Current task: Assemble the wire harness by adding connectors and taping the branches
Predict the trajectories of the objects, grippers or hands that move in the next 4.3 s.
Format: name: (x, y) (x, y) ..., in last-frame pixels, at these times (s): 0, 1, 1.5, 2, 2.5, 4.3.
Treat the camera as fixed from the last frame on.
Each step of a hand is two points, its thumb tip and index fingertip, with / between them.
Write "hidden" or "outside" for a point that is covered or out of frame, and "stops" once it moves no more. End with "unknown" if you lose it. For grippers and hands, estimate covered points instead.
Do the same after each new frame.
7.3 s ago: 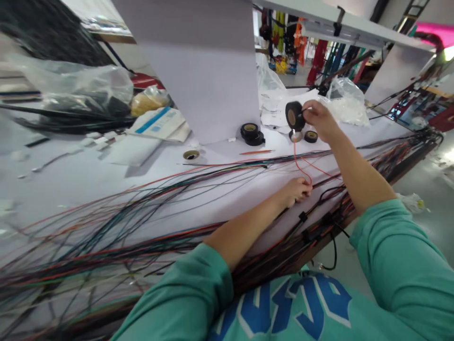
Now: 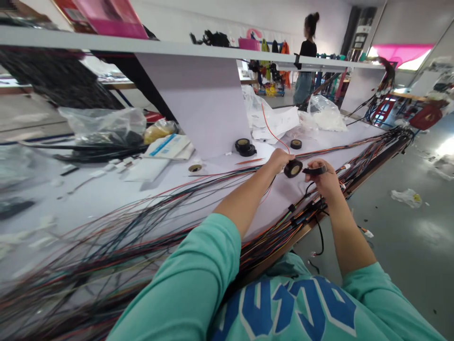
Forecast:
long multicolored wire bundle: (289, 159) (291, 163) (294, 164) (294, 164) (282, 167) (254, 185)
black tape roll: (293, 169) (296, 176) (292, 178) (292, 180) hidden (290, 185)
nearly empty tape core: (316, 171) (295, 154) stops
left hand: (297, 158)/(290, 157) (293, 162)/(292, 163) (297, 162)/(298, 165) (297, 161)/(292, 160) (284, 154)/(284, 151) unknown
right hand: (310, 164)/(308, 164) (306, 148)/(305, 157) (292, 170)/(290, 166) (289, 167)/(290, 170) (270, 190)/(265, 192) (265, 166)/(266, 172)

